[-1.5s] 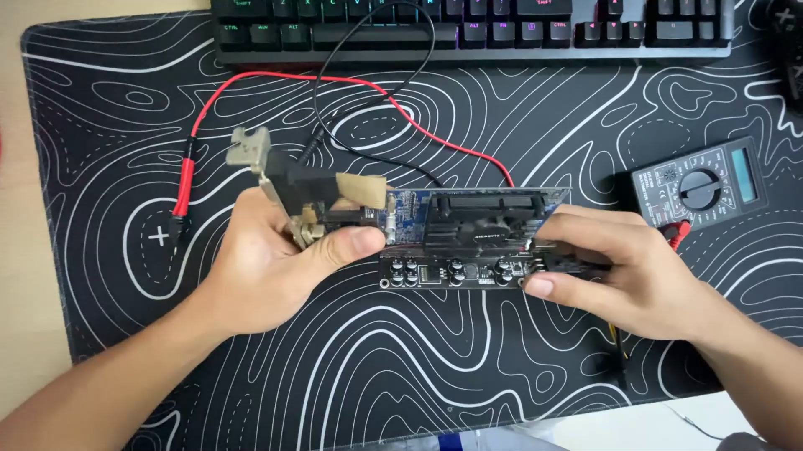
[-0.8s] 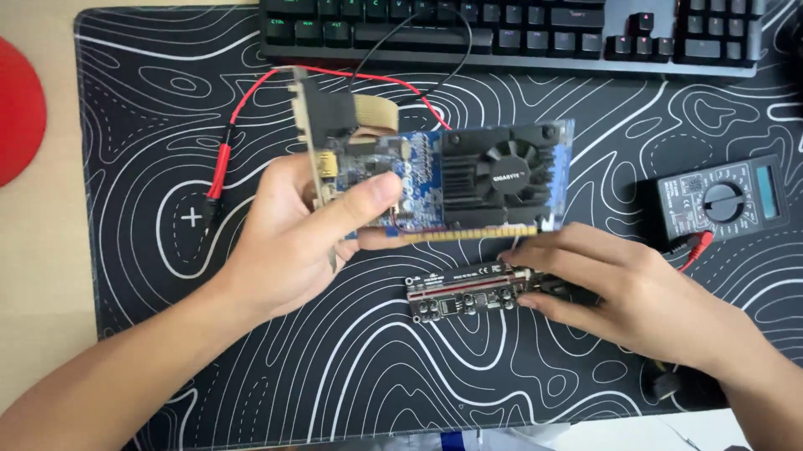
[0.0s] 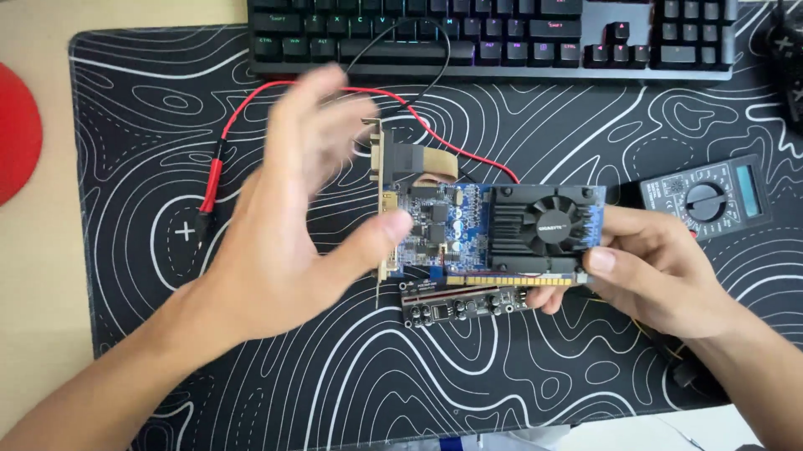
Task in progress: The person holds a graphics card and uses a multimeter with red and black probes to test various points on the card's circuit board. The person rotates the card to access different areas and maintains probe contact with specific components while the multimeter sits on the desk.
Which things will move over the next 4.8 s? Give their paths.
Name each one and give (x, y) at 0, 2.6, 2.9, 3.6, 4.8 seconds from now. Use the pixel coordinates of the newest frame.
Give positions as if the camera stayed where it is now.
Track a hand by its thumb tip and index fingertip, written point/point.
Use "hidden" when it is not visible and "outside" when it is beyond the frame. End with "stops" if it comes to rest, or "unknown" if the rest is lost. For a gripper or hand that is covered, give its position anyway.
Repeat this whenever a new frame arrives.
blue graphics card with black fan: (487, 231) (426, 275) (440, 258) (465, 271) (497, 238)
black computer mouse: (789, 69) hidden outside stops
left hand: (399, 222)/(336, 76) (396, 212)/(472, 292) (405, 266)/(474, 221) (468, 318)/(477, 226) (402, 206)/(438, 202)

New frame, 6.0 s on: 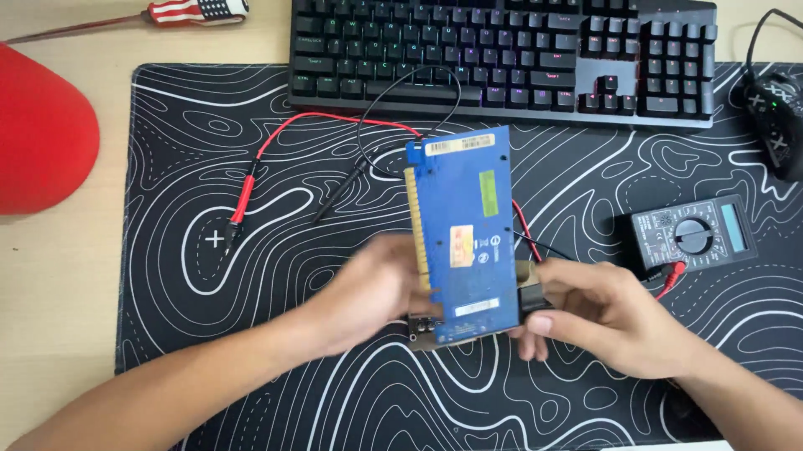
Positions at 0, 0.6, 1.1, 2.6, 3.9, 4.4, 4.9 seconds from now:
blue graphics card with black fan: (468, 238) (461, 280) (456, 282) (434, 237) (417, 193) (446, 257) (424, 241)
black PCIe riser board with cable: (424, 328) (424, 328) (424, 328) (424, 328) (470, 309) (489, 308) (489, 308)
black computer mouse: (775, 121) (782, 107) (794, 115) hidden hidden hidden hidden
left hand: (440, 261)/(479, 266) (444, 267)/(470, 252) (440, 267)/(466, 257) (416, 240)/(463, 221) (377, 196)/(434, 167) (460, 321)/(472, 214) (444, 293)/(434, 204)
right hand: (529, 324)/(509, 323) (757, 121)/(780, 75) (776, 121)/(791, 87) (763, 128)/(737, 130) (525, 314)/(514, 293) (579, 279)/(492, 233) (525, 331)/(509, 284)

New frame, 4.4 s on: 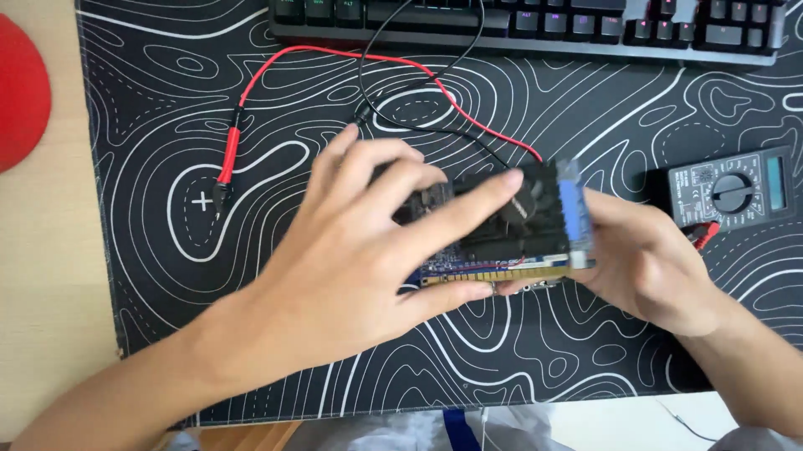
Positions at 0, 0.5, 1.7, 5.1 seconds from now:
blue graphics card with black fan: (474, 232) (444, 206) (431, 233) (431, 233)
black multimeter probe: (356, 123) (356, 123) hidden (336, 198)
left hand: (484, 297)/(507, 182) (462, 260)/(456, 164) (474, 222)/(446, 169) (364, 209)/(387, 201)
right hand: (637, 267)/(522, 199) (548, 301)/(532, 250) (639, 252)/(658, 211) unknown

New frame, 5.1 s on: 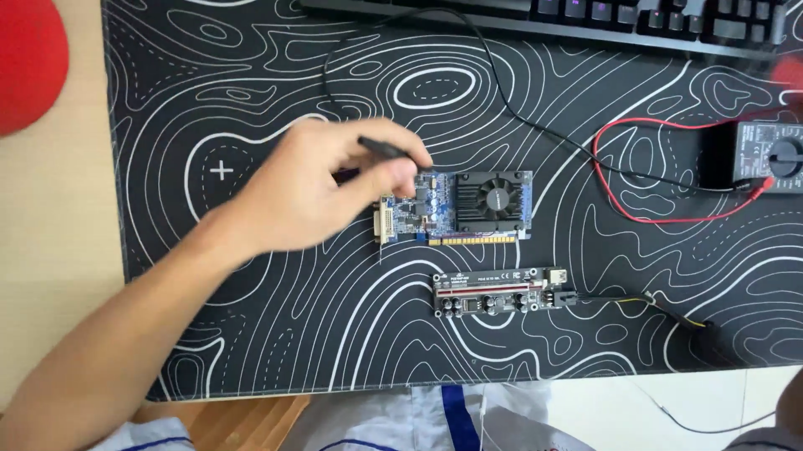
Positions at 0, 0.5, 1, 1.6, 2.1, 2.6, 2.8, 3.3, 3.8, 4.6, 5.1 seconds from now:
red multimeter probe: hidden (703, 206) (748, 177) (652, 169) (630, 136) (601, 165) stops
black multimeter probe: (386, 152) (404, 176) (390, 155) (408, 173) (410, 176) (409, 173) (409, 173) (406, 172) (376, 154) (356, 138) (347, 132)
left hand: (406, 169)/(427, 164) (428, 187)/(443, 178) (412, 165)/(416, 184) (432, 182)/(436, 178) (437, 180)/(440, 173) (434, 179)/(439, 172) (434, 177)/(440, 171) (433, 182)/(438, 173) (409, 161)/(407, 168) (382, 145)/(383, 150) (378, 138)/(375, 150)

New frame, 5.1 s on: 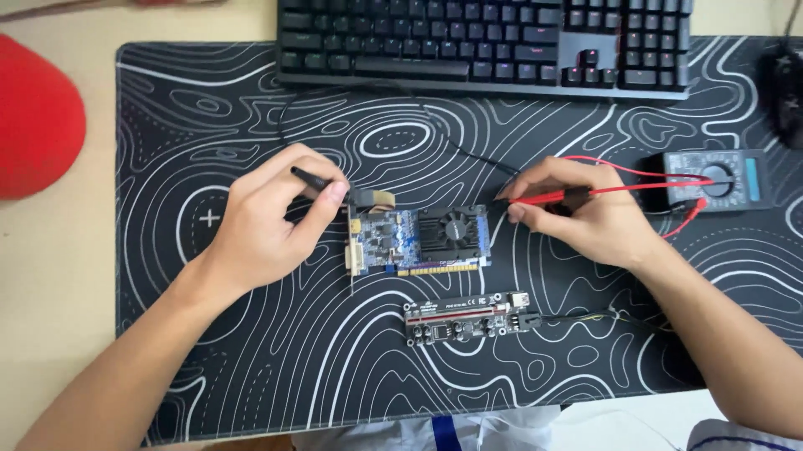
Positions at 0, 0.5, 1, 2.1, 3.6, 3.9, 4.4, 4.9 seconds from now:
black multimeter probe: (312, 180) (330, 197) (328, 194) (334, 208) (337, 207) (347, 221) stops
left hand: (338, 183)/(339, 194) (351, 204)/(345, 218) (350, 205)/(337, 224) (355, 224)/(346, 237) (357, 219)/(354, 230) (364, 230)/(360, 223) (366, 231)/(359, 227) (366, 230)/(349, 241)

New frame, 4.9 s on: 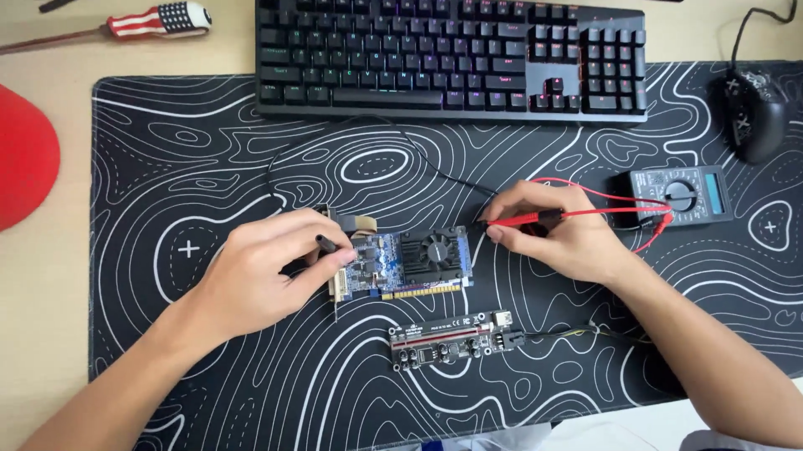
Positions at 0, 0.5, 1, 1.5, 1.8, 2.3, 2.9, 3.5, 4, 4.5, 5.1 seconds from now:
black multimeter probe: (330, 246) (337, 250) (332, 246) (327, 245) (326, 243) (328, 243) (331, 246) (326, 251) (325, 250) (333, 259) (362, 256)
left hand: (349, 258)/(332, 270) (358, 261)/(353, 259) (354, 254)/(342, 262) (350, 251)/(339, 263) (349, 252)/(338, 263) (351, 249)/(351, 237) (354, 255)/(351, 236) (352, 258)/(348, 243) (354, 256)/(350, 242) (364, 259)/(360, 247) (379, 253)/(374, 240)

